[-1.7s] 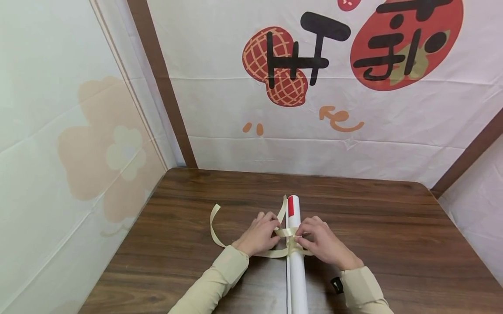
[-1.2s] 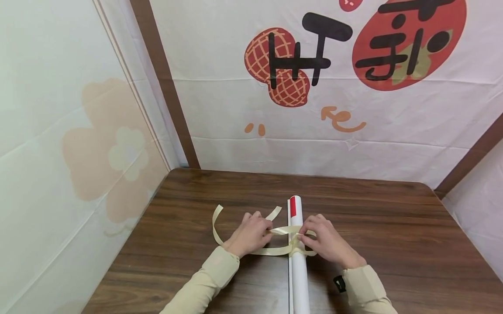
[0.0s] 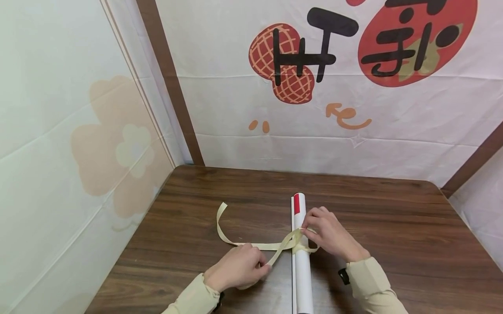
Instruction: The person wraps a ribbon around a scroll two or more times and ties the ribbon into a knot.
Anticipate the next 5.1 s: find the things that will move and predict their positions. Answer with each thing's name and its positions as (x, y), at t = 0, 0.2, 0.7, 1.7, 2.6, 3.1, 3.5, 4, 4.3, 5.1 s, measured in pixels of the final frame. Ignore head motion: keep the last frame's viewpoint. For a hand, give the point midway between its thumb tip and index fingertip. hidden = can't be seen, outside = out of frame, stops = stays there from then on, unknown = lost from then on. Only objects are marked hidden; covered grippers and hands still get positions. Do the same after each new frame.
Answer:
left hand: (251, 270) (255, 280) (273, 304) (316, 306) (322, 303) outside (288, 269) (290, 234) (289, 234) (284, 231)
right hand: (291, 232) (292, 232) (294, 231) (296, 231) (296, 230) (295, 231) (295, 231) (292, 232) (294, 232) (289, 276)

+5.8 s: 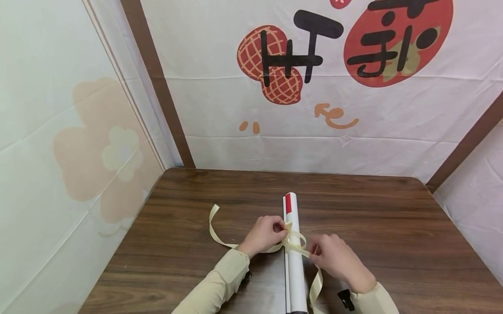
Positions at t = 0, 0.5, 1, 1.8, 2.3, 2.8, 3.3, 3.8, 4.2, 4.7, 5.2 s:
left hand: (276, 231) (277, 233) (278, 233) (278, 233) (279, 236) (279, 237) (280, 237) (279, 237) (277, 237) (275, 238) (267, 238)
right hand: (300, 257) (314, 265) (299, 263) (287, 247) (291, 245) (288, 238) (288, 236) (286, 236) (288, 237) (289, 240) (294, 242)

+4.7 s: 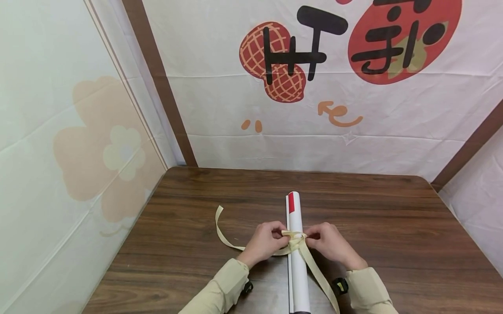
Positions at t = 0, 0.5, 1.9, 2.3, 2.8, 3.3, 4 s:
left hand: (278, 237) (270, 238) (256, 239) (254, 237) (257, 236) (259, 234) (253, 232)
right hand: (293, 239) (297, 242) (315, 244) (316, 243) (314, 241) stops

